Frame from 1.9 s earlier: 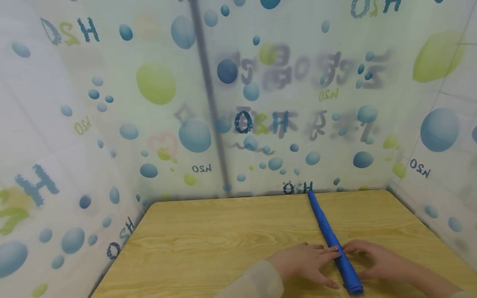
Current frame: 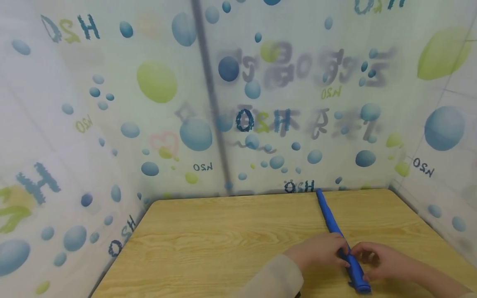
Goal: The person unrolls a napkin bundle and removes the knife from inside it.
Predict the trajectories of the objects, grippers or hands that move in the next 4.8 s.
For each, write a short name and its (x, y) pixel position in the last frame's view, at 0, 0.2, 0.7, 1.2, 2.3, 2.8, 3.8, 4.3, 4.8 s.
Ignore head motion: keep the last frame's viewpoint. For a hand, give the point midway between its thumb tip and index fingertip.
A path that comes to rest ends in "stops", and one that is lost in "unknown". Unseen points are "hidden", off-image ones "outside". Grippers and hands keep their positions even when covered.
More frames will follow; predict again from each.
blue cloth napkin: (340, 239) (340, 240) (339, 240) (338, 239) (334, 240) (330, 240) (321, 242) stops
left hand: (344, 262) (346, 260) (345, 261) (344, 262) (339, 261) (333, 260) (316, 259) (311, 279) (302, 280)
right hand: (354, 265) (354, 266) (355, 268) (352, 267) (349, 269) (344, 272) (332, 275) (328, 272) (322, 269)

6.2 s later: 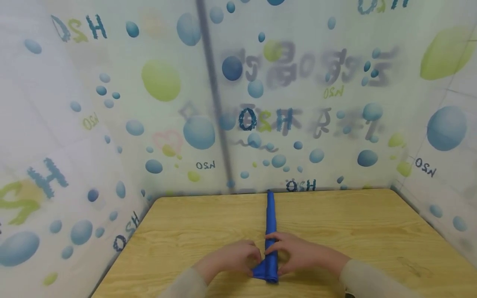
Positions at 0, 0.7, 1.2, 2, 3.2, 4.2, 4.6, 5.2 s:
blue cloth napkin: (271, 240) (244, 239) (229, 240) (208, 242) (206, 243) (214, 246) (217, 246) (219, 249)
left hand: (252, 270) (227, 272) (208, 274) (189, 275) (183, 273) stops
right hand: (267, 264) (239, 265) (221, 265) (200, 269) (197, 271) (200, 267) (208, 270) (215, 269)

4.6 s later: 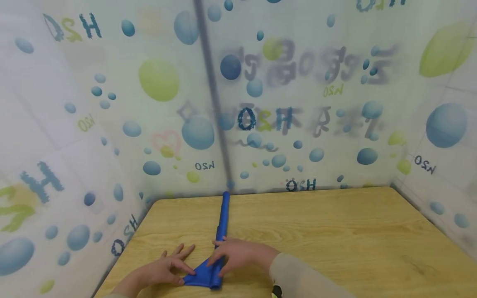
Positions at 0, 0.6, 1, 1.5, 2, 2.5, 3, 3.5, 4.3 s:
blue cloth napkin: (218, 248) (220, 251) (222, 253) (224, 254) (227, 254) (227, 256) (228, 256) (232, 258) (234, 258)
right hand: (209, 273) (217, 272) (219, 272) (223, 275) (225, 274) (232, 277) (236, 278) (244, 274) (246, 280)

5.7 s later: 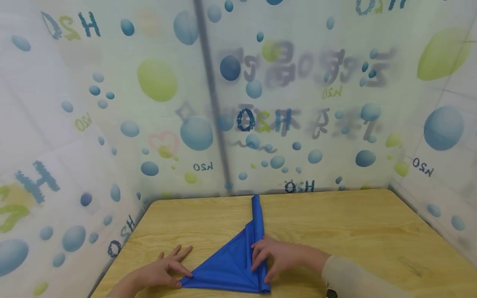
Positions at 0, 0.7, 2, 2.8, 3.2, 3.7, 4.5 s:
blue cloth napkin: (237, 260) (240, 260) (244, 256) (246, 255) (248, 254) (251, 254) (254, 252)
right hand: (253, 277) (262, 278) (271, 276) (276, 278) (281, 275) (287, 274) (289, 280)

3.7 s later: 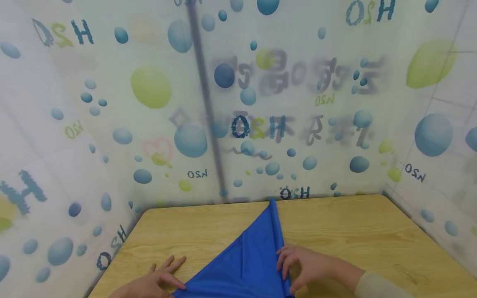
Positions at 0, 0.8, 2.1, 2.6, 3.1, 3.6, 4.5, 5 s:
blue cloth napkin: (247, 263) (250, 261) (255, 262) (258, 261) (259, 261) (260, 261) (264, 260) (265, 260)
right hand: (283, 284) (285, 290) (296, 289) (305, 288) (313, 287) (306, 292) (322, 288) (326, 289)

